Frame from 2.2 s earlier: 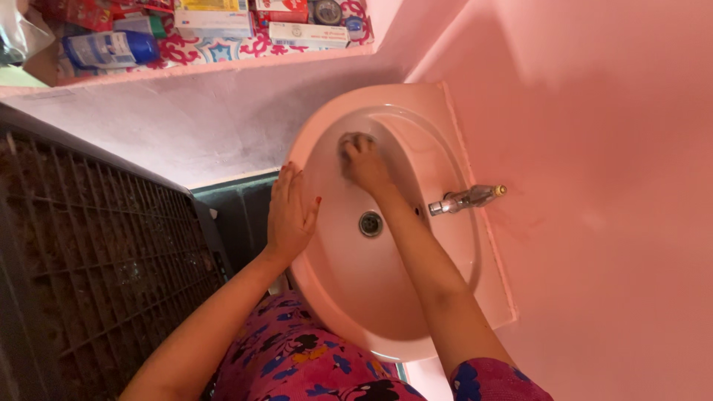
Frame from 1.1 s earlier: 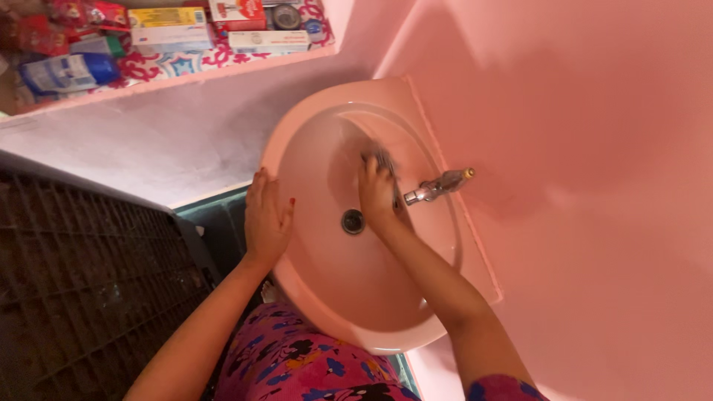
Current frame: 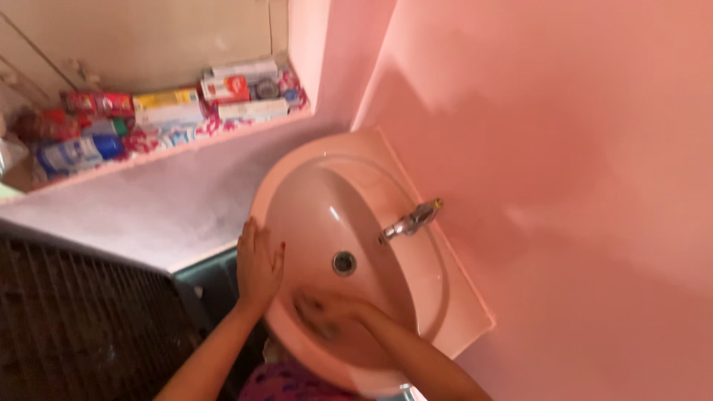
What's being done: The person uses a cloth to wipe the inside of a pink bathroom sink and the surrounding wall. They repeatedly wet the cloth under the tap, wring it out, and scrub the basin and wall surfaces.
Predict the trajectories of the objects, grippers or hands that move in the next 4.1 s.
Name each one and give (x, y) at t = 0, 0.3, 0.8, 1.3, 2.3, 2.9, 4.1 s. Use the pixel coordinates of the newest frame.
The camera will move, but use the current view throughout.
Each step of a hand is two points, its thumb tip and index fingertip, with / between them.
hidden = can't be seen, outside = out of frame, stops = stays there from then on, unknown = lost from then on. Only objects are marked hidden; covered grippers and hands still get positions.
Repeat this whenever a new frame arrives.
small frayed gray cloth: (313, 312) (377, 308) (306, 301) (281, 211) (284, 334) (446, 313) (405, 239)
left hand: (282, 246)/(264, 227) (287, 251)/(269, 231) (286, 255)/(269, 237) (274, 255)/(256, 230) (269, 267)/(265, 252) (361, 346)/(362, 339) (377, 232)/(375, 205)
right hand: (305, 308)/(298, 290) (348, 284)/(345, 262) (303, 305)/(293, 286) (295, 205)/(293, 189) (295, 359)/(285, 349) (432, 331)/(443, 314) (402, 236)/(410, 223)

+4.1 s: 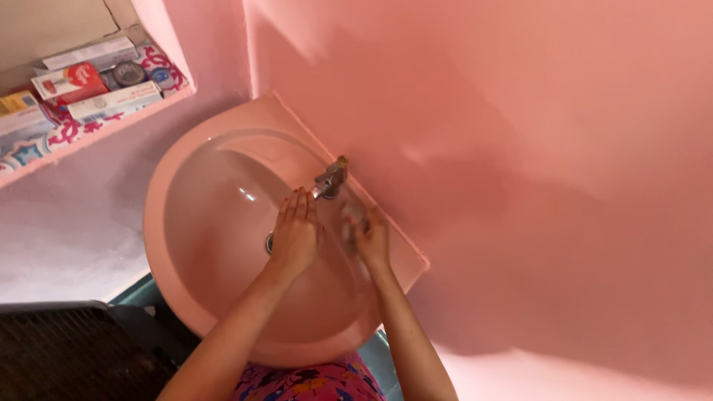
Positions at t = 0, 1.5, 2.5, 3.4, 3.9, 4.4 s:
small frayed gray cloth: (353, 219) (340, 158) (364, 168) (339, 98) (345, 137) (286, 71)
left hand: (318, 223)/(309, 194) (331, 178)/(332, 157) (359, 175)/(357, 160) (341, 117)/(337, 97) (329, 142)/(335, 129) (281, 75)/(285, 73)
right hand: (349, 218)/(354, 201) (334, 155)/(344, 142) (369, 209)/(373, 191) (379, 213)/(377, 203) (365, 225)/(362, 215) (358, 231)/(356, 223)

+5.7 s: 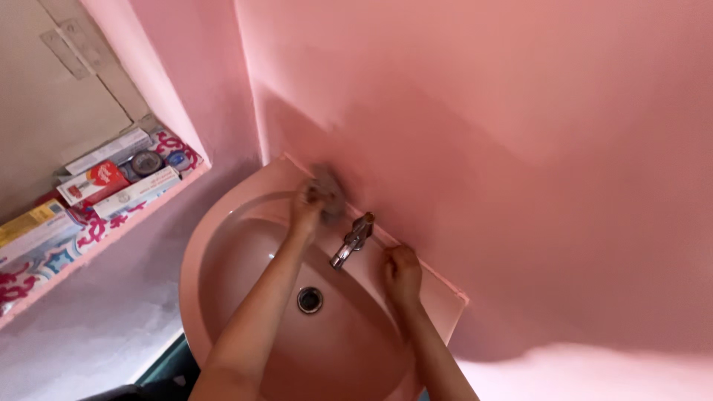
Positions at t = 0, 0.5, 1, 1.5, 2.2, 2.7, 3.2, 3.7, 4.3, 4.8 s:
small frayed gray cloth: (328, 190) (375, 161) (370, 234) (393, 173) (400, 217) (456, 208) (513, 227) (457, 256) (465, 258) (432, 207)
left hand: (325, 202)/(322, 183) (362, 201)/(362, 175) (349, 234)/(352, 213) (353, 235)/(360, 221) (373, 247)/(372, 214) (395, 256)/(388, 212) (398, 256)/(414, 222) (396, 261)/(416, 229) (414, 266)/(433, 232) (422, 242)/(429, 224)
right hand: (392, 260)/(387, 254) (382, 188)/(388, 165) (378, 249)/(372, 236) (399, 205)/(392, 188) (407, 239)/(406, 227) (459, 230)/(459, 216) (499, 242)/(495, 234) (465, 267)/(463, 264) (473, 270)/(472, 264) (427, 224)/(433, 211)

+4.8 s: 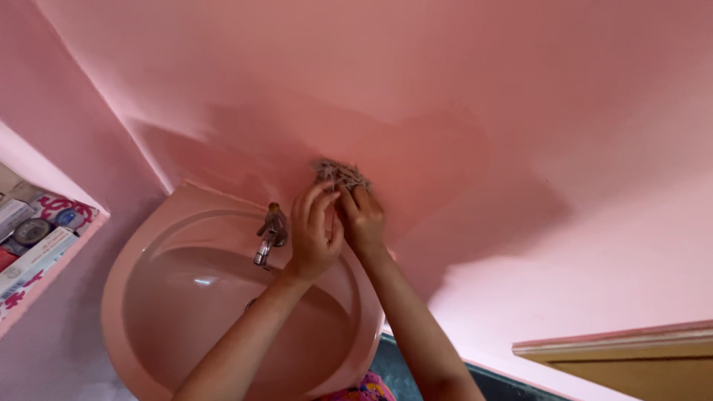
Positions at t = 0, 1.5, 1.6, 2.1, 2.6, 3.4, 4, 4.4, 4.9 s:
small frayed gray cloth: (342, 177) (275, 121) (327, 134) (253, 88) (181, 103) (244, 137) (211, 127) (156, 109) (150, 136)
left hand: (337, 212)/(334, 192) (299, 139)/(287, 114) (338, 156)/(337, 132) (283, 113)/(269, 84) (220, 133)/(188, 90) (261, 178)/(244, 128) (231, 161)/(212, 121) (180, 137)/(151, 95) (163, 137)/(137, 124)
right hand: (343, 194)/(343, 180) (515, 193)/(511, 184) (509, 188)/(509, 177) (410, 166)/(427, 133) (413, 164)/(434, 133) (420, 161)/(442, 130) stops

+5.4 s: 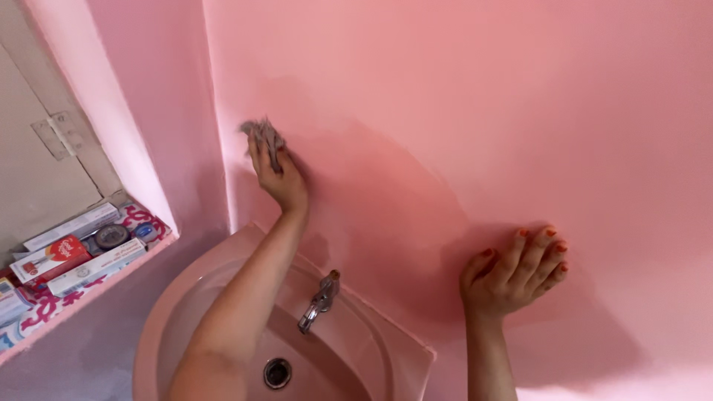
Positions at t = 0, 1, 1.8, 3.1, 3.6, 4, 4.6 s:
small frayed gray cloth: (264, 138) (527, 234) (432, 163) (309, 192) (416, 257) (505, 224) (431, 241)
left hand: (279, 150)/(261, 127) (468, 232)/(498, 217) (404, 183)/(422, 163) (319, 220)/(316, 188) (402, 272)/(411, 240) (366, 255)/(370, 225) (373, 258)/(378, 222)
right hand: (500, 251)/(527, 228) (506, 267)/(538, 275) (513, 267)/(541, 277) (510, 269)/(527, 278) (441, 282)/(450, 252) (500, 224)/(526, 208) (417, 250)/(421, 228)

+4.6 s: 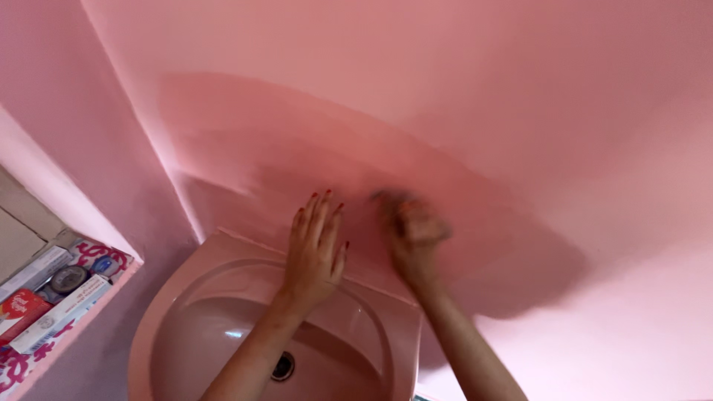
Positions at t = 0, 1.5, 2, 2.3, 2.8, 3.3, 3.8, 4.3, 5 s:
small frayed gray cloth: (401, 209) (491, 225) (399, 285) (372, 283) (341, 208) (306, 225) (283, 204) (293, 211) (243, 200)
left hand: (345, 242)/(341, 204) (377, 290)/(373, 250) (368, 290)/(367, 254) (323, 278)/(315, 245) (310, 281)/(311, 254) (294, 281)/(295, 268) (297, 269)/(283, 242) (317, 213)/(285, 194) (274, 204)/(253, 185)
right hand: (389, 222)/(388, 199) (498, 238)/(499, 230) (409, 298)/(411, 280) (373, 305)/(370, 284) (343, 225)/(338, 211) (314, 244)/(299, 227) (287, 224)/(284, 206) (365, 227)/(356, 209) (474, 235)/(465, 227)

